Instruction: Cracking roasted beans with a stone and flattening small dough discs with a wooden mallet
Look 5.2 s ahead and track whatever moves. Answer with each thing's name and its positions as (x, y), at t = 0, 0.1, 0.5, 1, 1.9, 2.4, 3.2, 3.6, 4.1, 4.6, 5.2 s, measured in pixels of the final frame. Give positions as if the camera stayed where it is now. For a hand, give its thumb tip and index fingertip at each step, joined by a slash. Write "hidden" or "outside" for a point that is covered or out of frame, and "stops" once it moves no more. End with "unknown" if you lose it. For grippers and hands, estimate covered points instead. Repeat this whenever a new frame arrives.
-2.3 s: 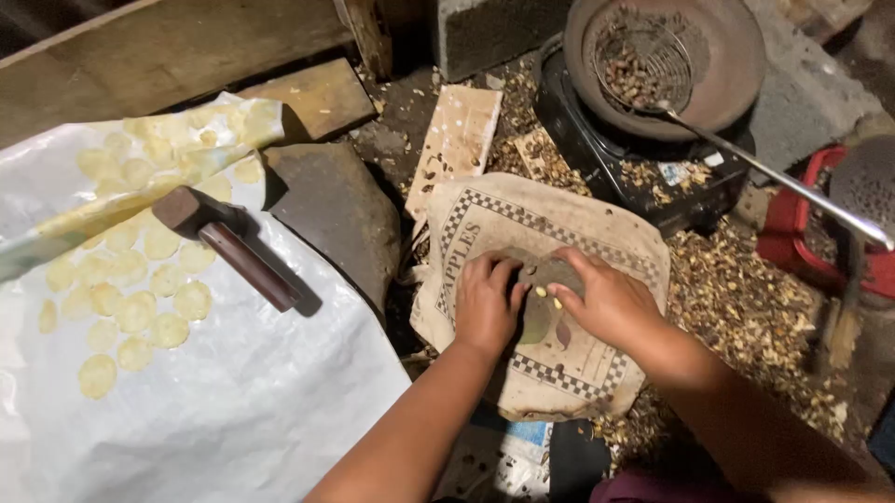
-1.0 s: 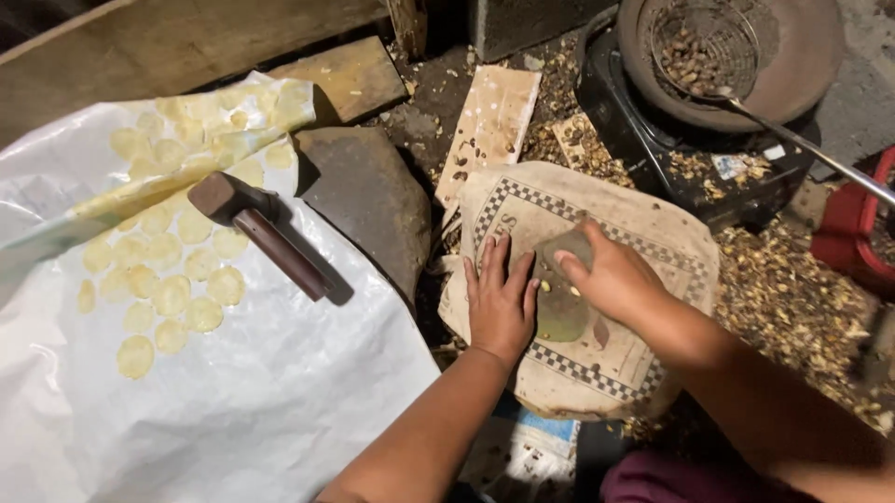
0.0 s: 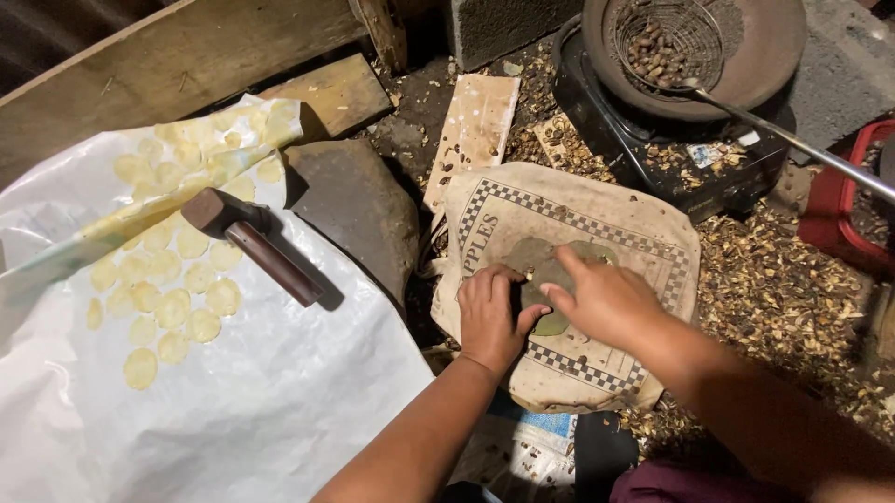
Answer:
rounded grey stone: (554, 278) (551, 274) (575, 236) (608, 237) stops
wooden mallet: (245, 240) (245, 240) (245, 240) (245, 240) (245, 240) (245, 240) (258, 200) (261, 223) (311, 248) (299, 257) (171, 213)
few pale shelled kernels: (560, 290) (560, 290) (560, 290) (560, 290) (585, 284) hidden hidden hidden hidden hidden hidden
left hand: (553, 313)/(519, 282) (553, 313)/(520, 282) (531, 291)/(514, 278) (521, 267)/(522, 260) (520, 264)/(513, 270) (441, 249)/(465, 238) (189, 311)/(197, 301) (274, 254)/(278, 246) (231, 290)/(230, 288) (243, 281)/(217, 256) (244, 271)/(218, 257)
right hand: (549, 289)/(556, 261) (549, 281)/(557, 254) (573, 253)/(568, 217) (582, 304)/(588, 297) (578, 295)/(571, 286) (565, 213)/(546, 198) (239, 212)/(281, 199) (242, 250)/(289, 236) (285, 264)/(335, 231) (277, 284)/(318, 263) (132, 248)/(147, 228)

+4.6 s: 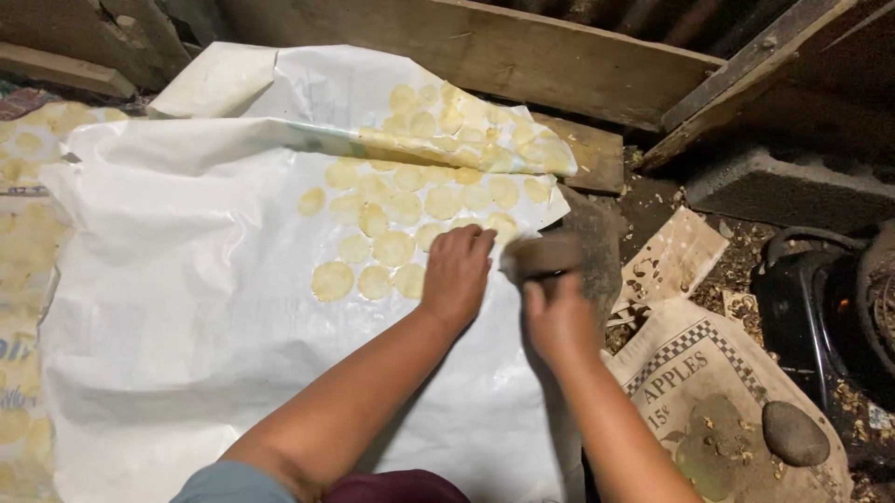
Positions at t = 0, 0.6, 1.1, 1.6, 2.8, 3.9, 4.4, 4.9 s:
wooden mallet: (548, 275) (661, 230) (501, 265) (634, 238) (498, 253) (512, 330) stops
left hand: (488, 262)/(493, 232) (498, 256)/(493, 233) (424, 217)/(424, 213) (478, 261)/(483, 231) (421, 266)/(405, 230) unknown
right hand: (527, 289)/(563, 291) (623, 237)/(639, 229) (497, 283)/(532, 265) (587, 239)/(587, 245) (487, 272)/(523, 262) outside outside outside

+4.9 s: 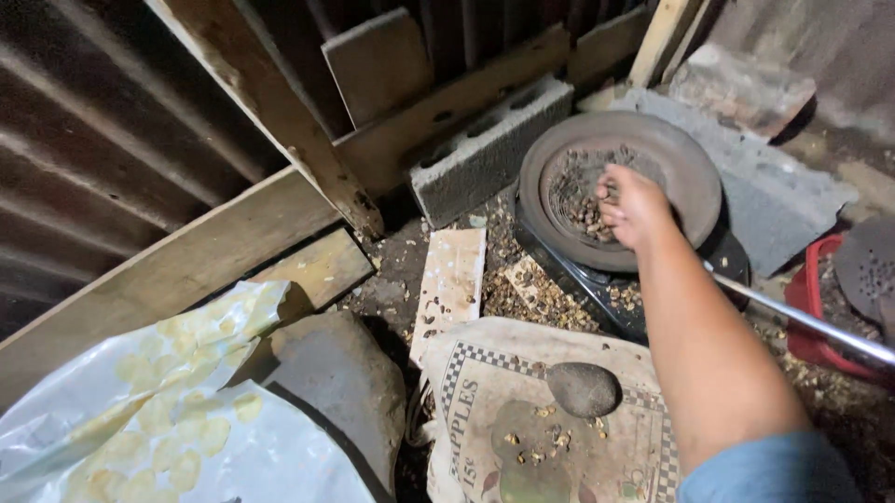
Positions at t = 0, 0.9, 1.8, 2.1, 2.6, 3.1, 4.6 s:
rounded grey stone: (583, 388) (582, 372) (578, 432) (578, 426) (574, 426) (565, 416) (566, 435)
handful of roasted beans: (610, 193) hidden hidden hidden (539, 472) stops
right hand: (605, 177)/(600, 185) (587, 421)/(567, 373) (565, 463)/(567, 419) (565, 450)/(568, 406) (567, 455)/(567, 408) (544, 433)/(550, 395) (555, 454)/(546, 413)

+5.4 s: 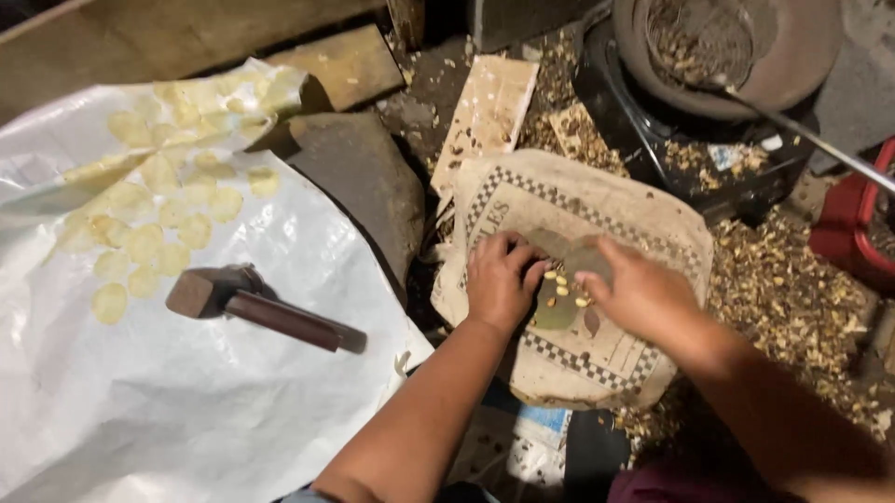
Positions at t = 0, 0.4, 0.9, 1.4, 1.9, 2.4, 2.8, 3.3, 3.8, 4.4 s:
rounded grey stone: (590, 267) (575, 249) (576, 249) (569, 261) (552, 262) (562, 258) (540, 250) (547, 253) (549, 231) (520, 247)
left hand: (545, 268)/(540, 261) (521, 278)/(527, 255) (517, 267)/(520, 246) (518, 262)/(516, 250) (517, 268)/(515, 245) (530, 266)/(529, 252) (524, 270)/(514, 239) (520, 259)/(516, 247) (510, 256)/(509, 243) (515, 272)/(491, 234)
right hand: (578, 279)/(579, 242) (566, 263)/(573, 228) (568, 260)/(577, 232) (553, 276)/(554, 246) (545, 276)/(544, 238) (557, 274)/(553, 239) (542, 264)/(548, 224) (541, 272)/(549, 244) (542, 247)/(549, 212) (522, 255)/(520, 218)

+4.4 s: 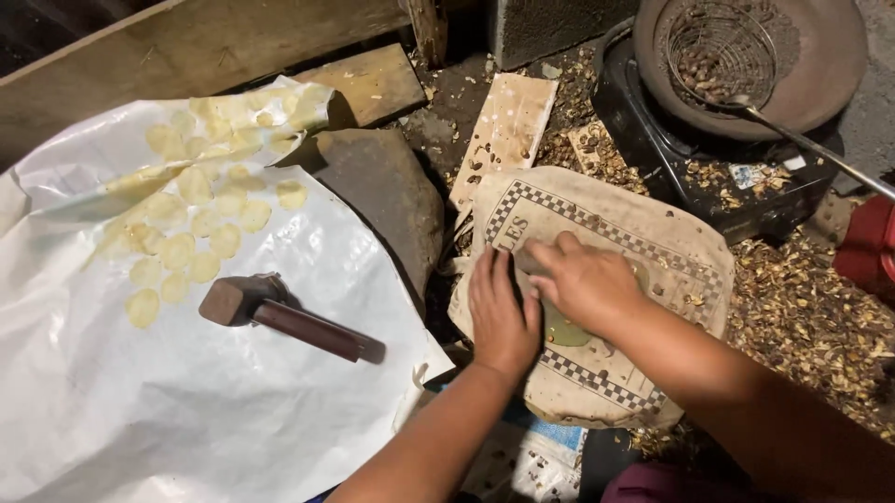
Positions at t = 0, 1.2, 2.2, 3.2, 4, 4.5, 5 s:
rounded grey stone: (538, 267) (613, 227) (617, 236) stops
left hand: (534, 291)/(510, 253) (590, 362)/(560, 303) (622, 500)/outside (599, 419)/(592, 408) (546, 333)/(559, 319) (539, 335)/(535, 323) (559, 295)/(557, 283)
right hand: (541, 275)/(539, 239) (611, 256)/(598, 214) (545, 276)/(546, 268) (623, 317)/(613, 314) (596, 328)/(594, 322) (610, 310)/(601, 298) (618, 299)/(611, 290)

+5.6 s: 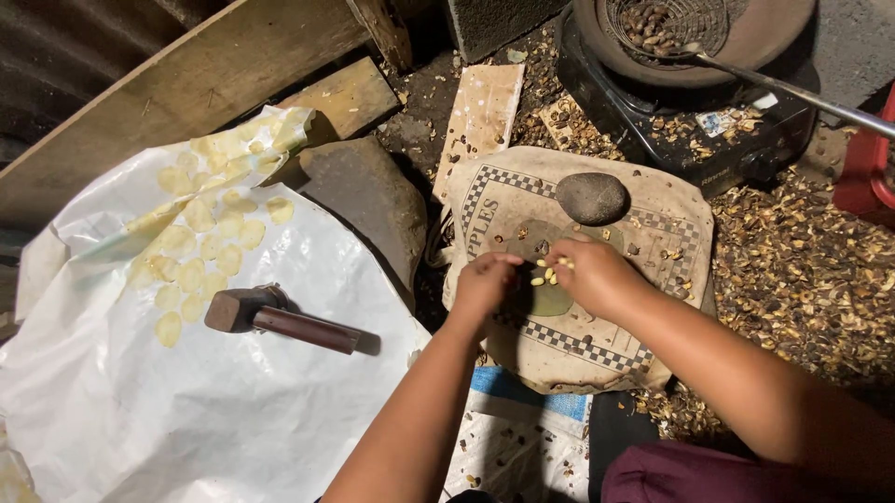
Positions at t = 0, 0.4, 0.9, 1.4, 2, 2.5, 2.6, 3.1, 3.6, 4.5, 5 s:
wooden mallet: (273, 320) (273, 320) (273, 320) (273, 320) (273, 320) (273, 320) (273, 320) (273, 320) (276, 312) (243, 244) (272, 258)
handful of roasted beans: (544, 274) (529, 289) (510, 307) (510, 301) (517, 306) (442, 305) (463, 303) (97, 256) (153, 280) (202, 300) (181, 334)
left hand: (511, 266)/(520, 263) (539, 291)/(534, 283) (507, 279)/(524, 282) (502, 277)/(523, 270) (533, 285)/(539, 284) (445, 257)/(464, 247) (468, 270)/(486, 258) (159, 168)/(192, 172) (214, 289)/(223, 279) (258, 277)/(253, 279) (247, 309)/(234, 298)
right hand: (559, 279)/(556, 273) (577, 286)/(571, 273) (574, 287)/(573, 279) (545, 270)/(544, 263) (559, 291)/(551, 280) (574, 287)/(574, 271) (567, 290)/(571, 274) (374, 224)/(379, 210) (281, 329)/(295, 302) (232, 262)/(273, 244) (269, 282)/(299, 258)

